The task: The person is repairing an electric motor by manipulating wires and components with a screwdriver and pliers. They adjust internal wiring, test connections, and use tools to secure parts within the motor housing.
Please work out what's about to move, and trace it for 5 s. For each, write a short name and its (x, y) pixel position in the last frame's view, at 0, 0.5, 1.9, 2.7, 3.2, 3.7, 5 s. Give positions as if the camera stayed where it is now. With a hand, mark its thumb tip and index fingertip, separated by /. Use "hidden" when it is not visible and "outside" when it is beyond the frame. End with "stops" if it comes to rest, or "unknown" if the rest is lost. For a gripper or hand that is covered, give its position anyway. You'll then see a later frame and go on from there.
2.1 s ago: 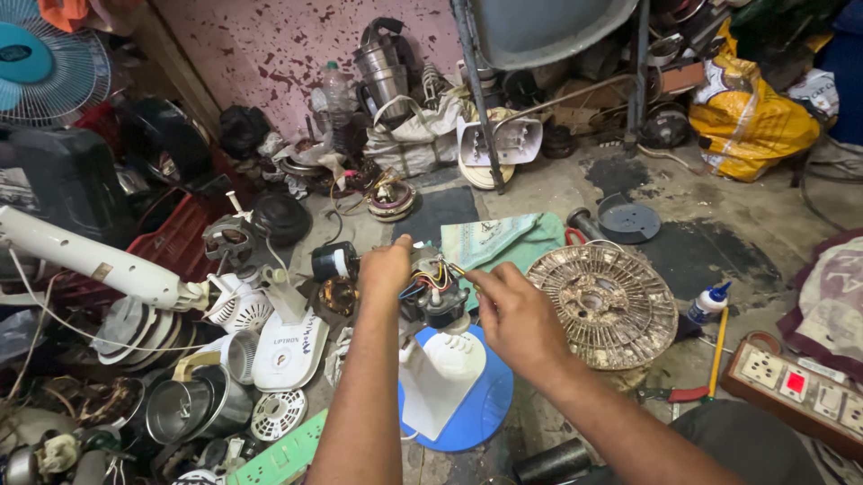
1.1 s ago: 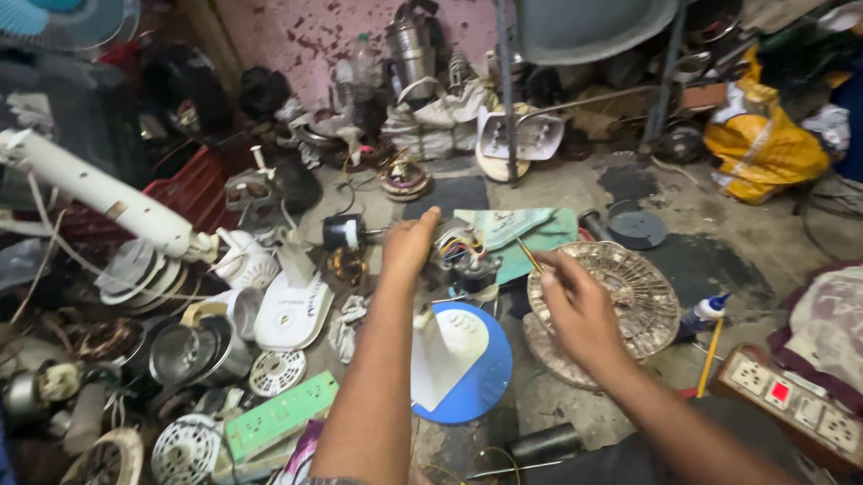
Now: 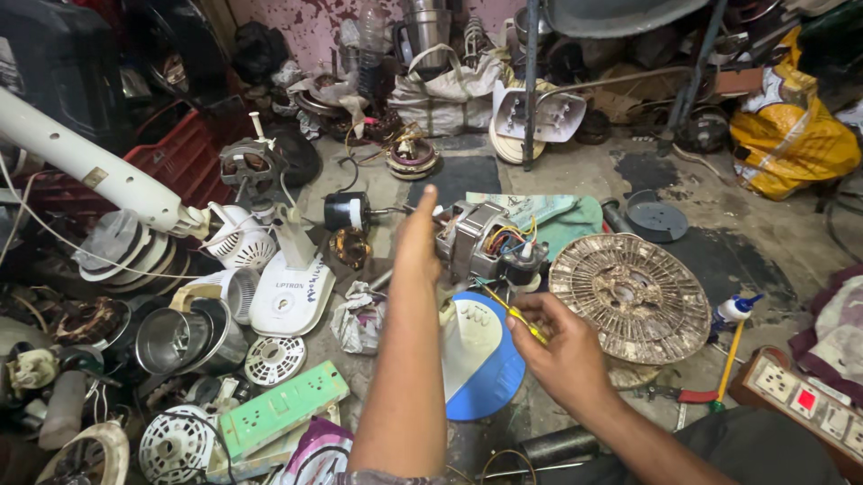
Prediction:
yellow tester screwdriver: (520, 318) (523, 318) (516, 308) (521, 310) (522, 317) (503, 304) (616, 421)
left hand: (428, 195)/(440, 211) (428, 195)/(446, 208) (428, 196)/(442, 211) (429, 198)/(440, 215) (436, 202)/(446, 215) (431, 204)/(442, 218) (419, 219)/(433, 215)
right hand: (509, 323)/(515, 308) (513, 323)/(519, 306) (518, 315)/(517, 305) (511, 315)/(517, 300) (517, 299)/(516, 318) (504, 310)/(513, 312) (421, 346)/(458, 316)

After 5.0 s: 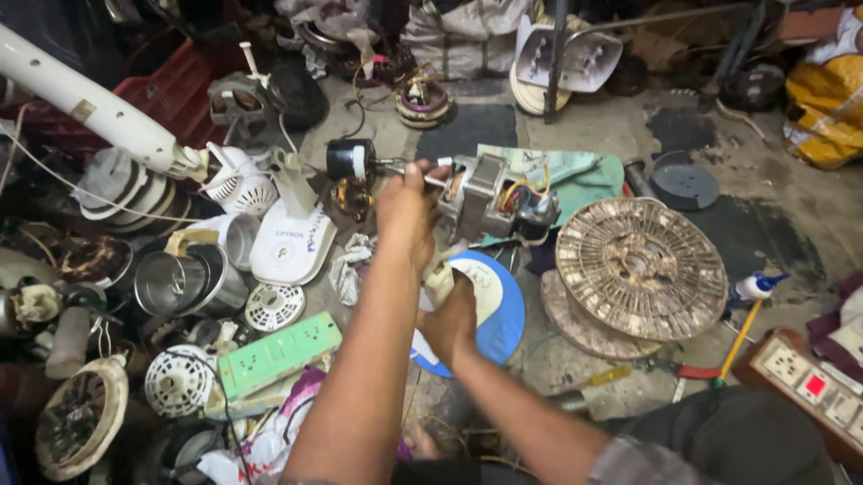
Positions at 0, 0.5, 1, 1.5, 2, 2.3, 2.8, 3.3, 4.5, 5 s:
grey metal fan motor with wires: (491, 198) (482, 231) (454, 208) (448, 203) (455, 206) (454, 201) (458, 210) (416, 244) (369, 248) (386, 246)
white fan stand with round blue base: (465, 310) (463, 330) (461, 351) (450, 358) (463, 352) (461, 349) (463, 349) (468, 339) stops
left hand: (411, 170)/(427, 167) (403, 200)/(425, 199) (375, 235)/(390, 231) (388, 245)/(392, 240) (382, 240)/(385, 239) (391, 242)/(389, 241) (375, 230)/(384, 229) (402, 180)/(423, 184) (319, 230)/(347, 223) (339, 223)/(353, 228)
right hand: (407, 301)/(449, 274) (497, 342)/(484, 288) (453, 273)/(454, 253) (445, 267)/(463, 251) (452, 269)/(464, 253) (452, 262)/(465, 252) (467, 264)/(467, 249) (498, 269)/(495, 238) (485, 281)/(462, 267) (461, 263)/(452, 262)

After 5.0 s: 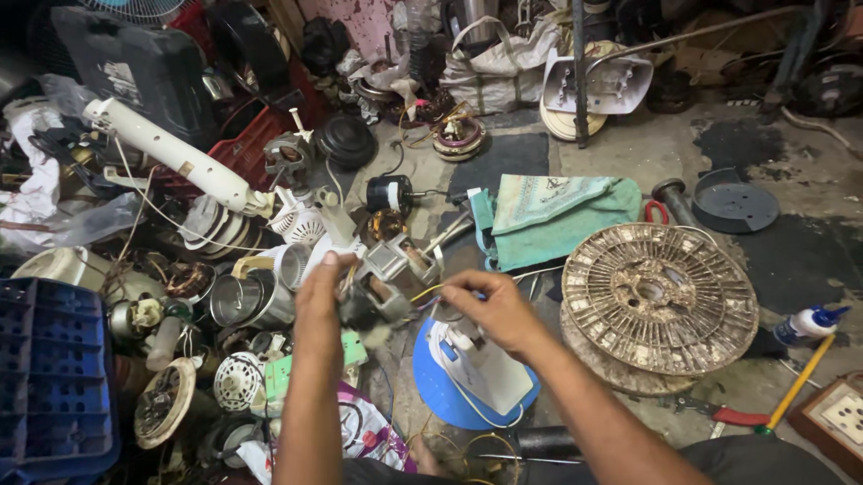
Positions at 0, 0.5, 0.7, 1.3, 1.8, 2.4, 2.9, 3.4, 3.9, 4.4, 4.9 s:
left hand: (338, 261)/(358, 264) (391, 278)/(365, 250) (410, 305)/(365, 252) (406, 324)/(361, 255) (412, 319)/(358, 255) (398, 315)/(356, 256) (401, 314)/(355, 257) (395, 286)/(359, 260) stops
right hand: (453, 293)/(447, 292) (458, 278)/(454, 288) (439, 290)/(438, 289) (444, 280)/(443, 283) (431, 283)/(435, 281) (440, 284)/(438, 280) (434, 282)/(445, 269) (429, 317)/(423, 310) (428, 306)/(425, 314) (430, 307)/(425, 316) (438, 309)/(434, 319)

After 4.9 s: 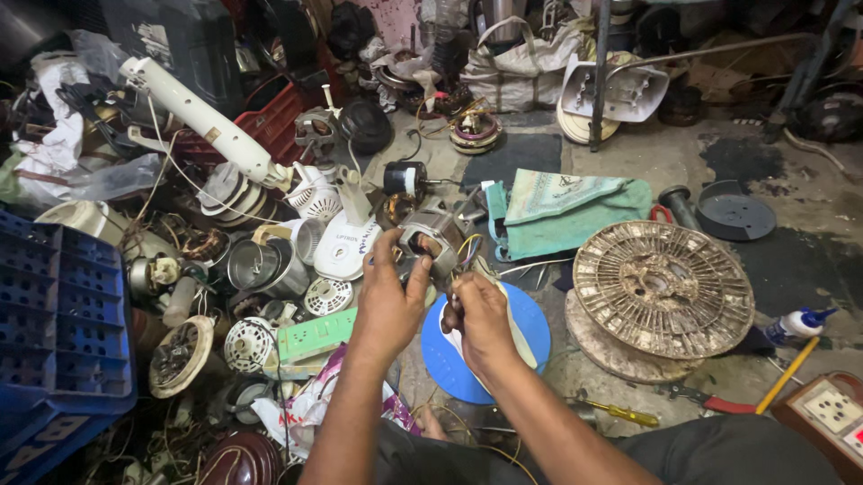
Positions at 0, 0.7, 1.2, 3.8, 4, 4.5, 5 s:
grey metal fan motor with wires: (427, 245) (416, 246) (423, 255) (400, 254) stops
red-handled pliers: hidden hidden hidden hidden (622, 460) (458, 307) (464, 307)
left hand: (424, 261)/(392, 231) (430, 290)/(368, 253) (447, 294)/(372, 262) (422, 303)/(417, 295) (418, 304)/(416, 291) (415, 308)/(413, 295) (416, 310)/(413, 299)
right hand: (459, 282)/(454, 292) (613, 380)/(615, 370) (587, 438)/(589, 417) outside/(691, 442) (621, 465)/(623, 395) (459, 332)/(457, 267) (466, 332)/(480, 287)

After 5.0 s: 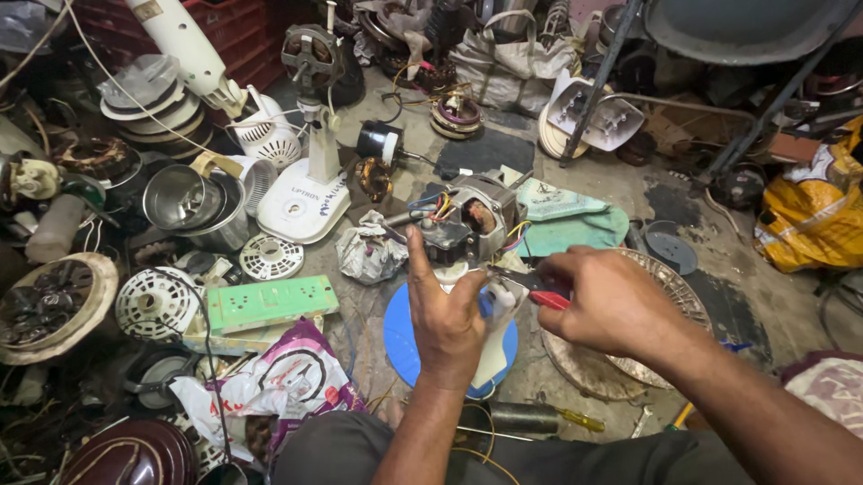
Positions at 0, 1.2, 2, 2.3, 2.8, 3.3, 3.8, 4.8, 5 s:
grey metal fan motor with wires: (465, 221) (471, 215) (471, 216) (471, 216) (467, 213) (498, 211) (486, 198) (467, 198) (459, 209)
red-handled pliers: (537, 290) (530, 291) (534, 285) (532, 281) (561, 461) (535, 405) (510, 435) (635, 400) (671, 406)
left hand: (477, 285)/(483, 272) (492, 272)/(479, 256) (489, 279)/(480, 267) (488, 281)/(479, 265) (451, 255)/(402, 212) (497, 248)/(460, 215) (472, 247)/(424, 212) (464, 245)/(463, 238) (466, 254)/(463, 246)
right hand: (547, 317)/(551, 271) (529, 310)/(545, 255) (528, 310)/(544, 249) (526, 301)/(545, 271) (560, 444)/(557, 411) (524, 428)/(530, 392) (498, 448)/(499, 389) (609, 410)/(605, 374) (648, 420)/(637, 386)

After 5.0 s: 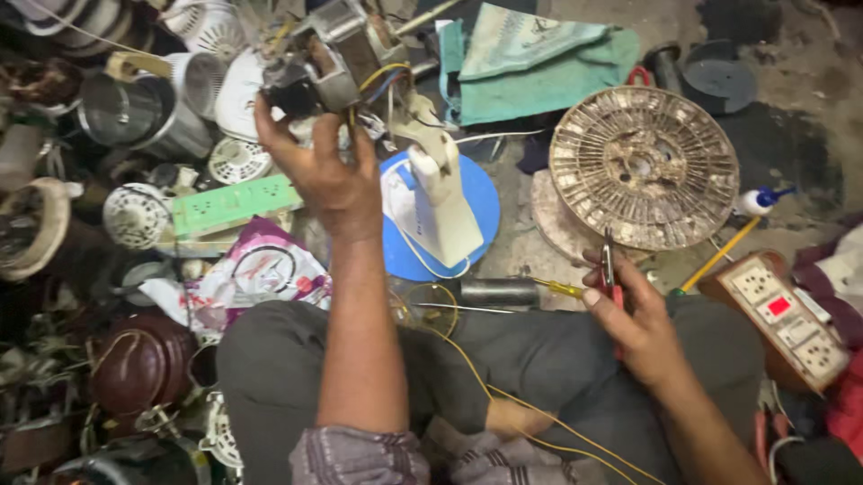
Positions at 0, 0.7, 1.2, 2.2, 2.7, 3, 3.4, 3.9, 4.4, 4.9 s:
grey metal fan motor with wires: (328, 65) (316, 66) (321, 71) (319, 73) (318, 62) (317, 66) (316, 69) (307, 75) (320, 74) (354, 82)
yellow tester screwdriver: (561, 288) (532, 245) (491, 183) (335, 119) (393, 140) (349, 131) (332, 142) (342, 98) (490, 256) (459, 410)
red-handled pliers: (612, 286) (518, 321) stops
left hand: (359, 125)/(340, 114) (343, 148)/(254, 110) (351, 152)/(259, 98) (349, 154)/(265, 101) (342, 148)/(254, 93) (340, 149)/(250, 95) (338, 148)/(251, 99) (345, 155)/(255, 99) (327, 149)/(267, 106) (378, 135)/(317, 114)
right hand: (590, 300)/(592, 264) (561, 269)/(558, 265) (507, 203)/(503, 173) (360, 137)/(378, 123) (404, 122)/(418, 115) (383, 151)/(376, 128) (349, 138)/(366, 126) (350, 107)/(358, 93) (500, 230)/(506, 228) (495, 441)/(487, 417)

